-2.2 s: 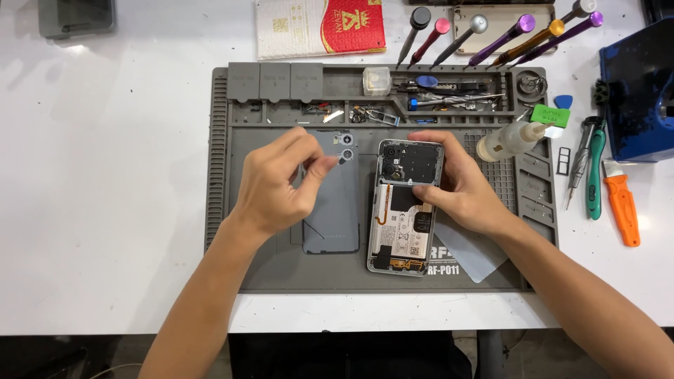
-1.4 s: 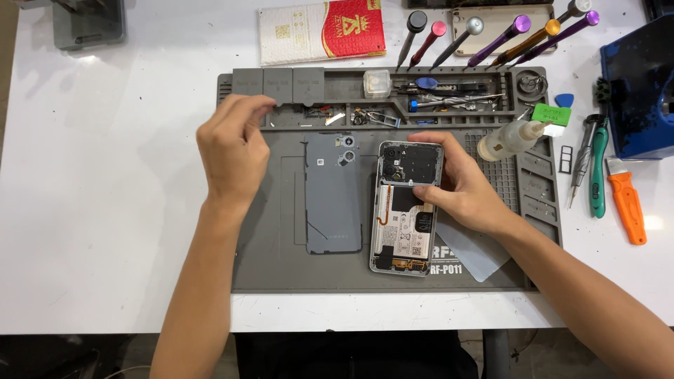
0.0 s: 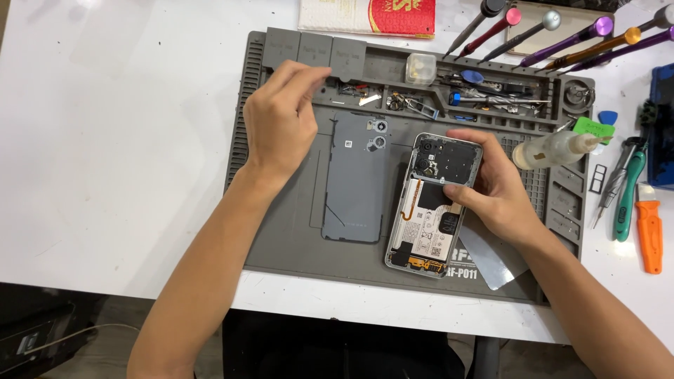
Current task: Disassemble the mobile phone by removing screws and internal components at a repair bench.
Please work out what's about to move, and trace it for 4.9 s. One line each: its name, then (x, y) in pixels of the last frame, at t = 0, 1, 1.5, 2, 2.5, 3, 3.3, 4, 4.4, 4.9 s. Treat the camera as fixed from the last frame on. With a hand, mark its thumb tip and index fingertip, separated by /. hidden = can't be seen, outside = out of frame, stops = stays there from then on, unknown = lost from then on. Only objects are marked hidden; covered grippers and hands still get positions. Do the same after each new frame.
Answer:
left hand: (309, 83)/(328, 73) (395, 191)/(398, 198) (399, 182)/(394, 182) (398, 170)/(408, 173) (396, 171)/(404, 188) (399, 167)/(397, 176) (387, 143)/(382, 161) (407, 170)/(401, 177) (372, 114)/(360, 134) (389, 176)/(394, 196)
right hand: (446, 185)/(451, 138) (446, 190)/(448, 131) (446, 184)/(450, 128) (445, 187)/(449, 130) (443, 189)/(448, 130) (441, 186)/(447, 127) (442, 190)/(446, 129) (441, 188)/(446, 128) (441, 191)/(440, 132) (439, 191)/(439, 131)

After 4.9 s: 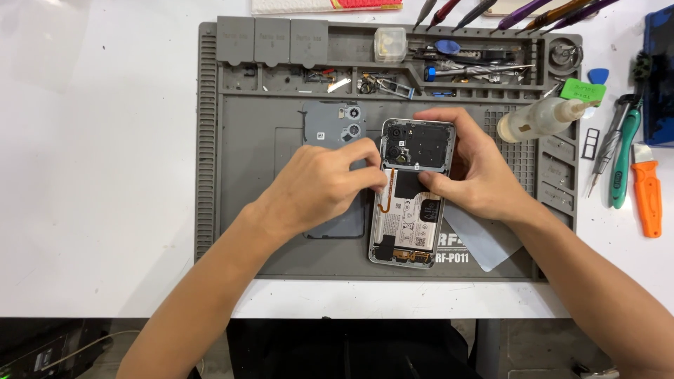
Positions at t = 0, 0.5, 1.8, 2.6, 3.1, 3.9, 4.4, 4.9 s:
left hand: (365, 166)/(372, 186) (375, 175)/(379, 189) (364, 162)/(348, 168) (365, 172)/(370, 178) (275, 70)/(275, 83) (273, 54)/(286, 7) (397, 146)/(400, 126) (380, 120)/(379, 130)

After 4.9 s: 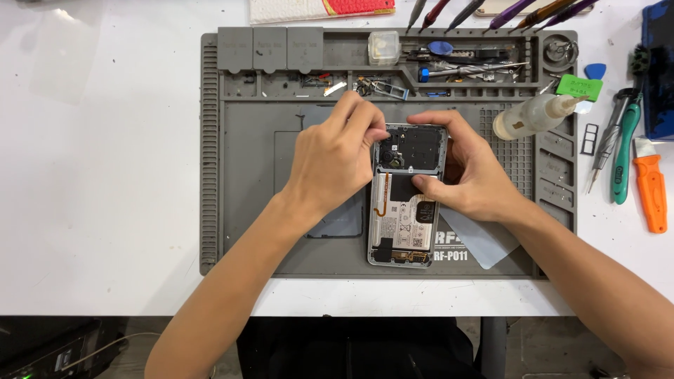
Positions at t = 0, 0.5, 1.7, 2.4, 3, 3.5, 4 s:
left hand: (374, 122)/(373, 132) (339, 105)/(336, 120) (351, 128)/(365, 138) (340, 99)/(342, 119) (372, 139)/(374, 148) (364, 135)/(368, 142) (313, 82)/(329, 94)
right hand: (412, 179)/(411, 122) (410, 182)/(406, 127) (411, 180)/(407, 126) (413, 190)/(401, 129) (411, 187)/(402, 126) (414, 186)/(403, 129) (410, 187)/(397, 128)

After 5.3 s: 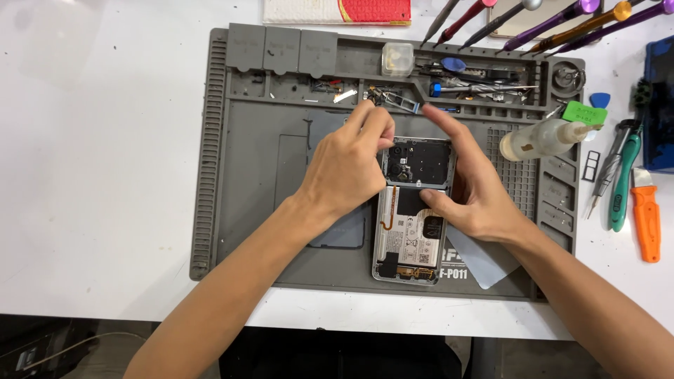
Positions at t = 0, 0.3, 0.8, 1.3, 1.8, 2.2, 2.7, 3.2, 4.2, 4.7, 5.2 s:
opened smartphone with exposed battery: (414, 211) (410, 219) (412, 219) (414, 219) (413, 218) (413, 217) (407, 219) (386, 207) (390, 219) stops
red precision screwdriver: (464, 20) (464, 20) (464, 20) (464, 20) (464, 20) (464, 20) (464, 20) (464, 20) (478, 21) (464, 167) hidden
left hand: (378, 133)/(383, 147) (361, 108)/(376, 126) (306, 83)/(315, 117) (292, 65)/(300, 68) (304, 70)/(301, 71) (298, 66)/(291, 77) (355, 120)/(374, 90) (421, 192)/(430, 142) (418, 197)/(431, 143) (388, 164)/(430, 141) (354, 127)/(428, 143)
right hand: (428, 188)/(417, 122) (422, 204)/(409, 148) (423, 204)/(413, 145) (424, 204)/(413, 144) (422, 206)/(411, 140) (428, 202)/(424, 128) (422, 205)/(414, 139) (471, 132)/(461, 94) outside (468, 171)/(466, 145) (460, 172)/(442, 158)

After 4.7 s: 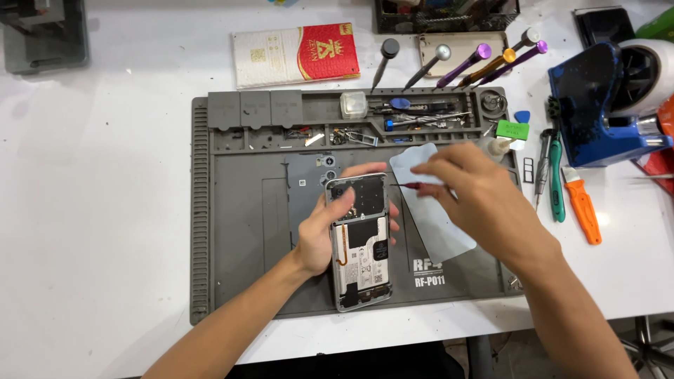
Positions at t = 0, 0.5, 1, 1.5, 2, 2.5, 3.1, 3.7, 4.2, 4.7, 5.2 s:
red precision screwdriver: (421, 186) hidden hidden hidden hidden hidden hidden (424, 177) (392, 187) (401, 175) (423, 169)
left hand: (353, 193)/(385, 169) (322, 167)/(386, 171) (327, 168)/(387, 171) (332, 166)/(388, 173) (329, 164)/(387, 166) (329, 165)/(388, 169) (335, 168)/(390, 173) (334, 173)/(390, 172) (331, 170)/(381, 167) (341, 165)/(387, 164) (335, 167)/(386, 170)
right hand: (421, 189)/(415, 169) (415, 192)/(398, 182) (408, 192)/(389, 173) (401, 181)/(387, 176) (410, 182)/(389, 171) (414, 192)/(389, 174) (403, 184)/(390, 178) (401, 181)/(395, 166) (390, 179)/(386, 175) (395, 166)/(396, 167) (401, 161)/(424, 186)

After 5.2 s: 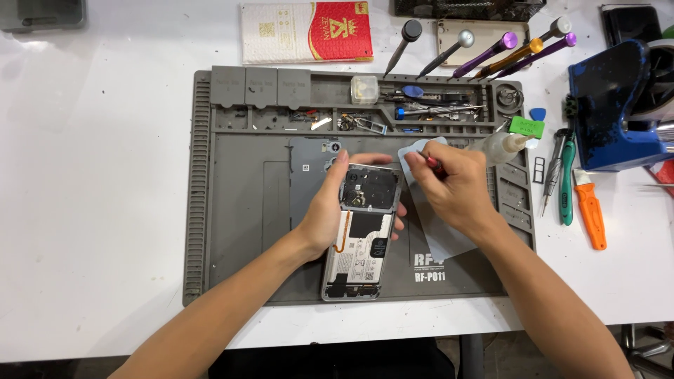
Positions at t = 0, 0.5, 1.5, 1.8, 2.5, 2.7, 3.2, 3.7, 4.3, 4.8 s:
red precision screwdriver: (431, 162) (442, 151) (439, 185) (436, 178) hidden hidden hidden hidden hidden hidden
right hand: (411, 152)/(432, 179) (426, 145)/(442, 112) (418, 171)/(405, 179) (416, 170)/(406, 176) (417, 169)/(399, 175) (415, 172)/(398, 176) (405, 168)/(393, 172) (415, 172)/(397, 179) (408, 174)/(393, 177) (416, 170)/(397, 176)

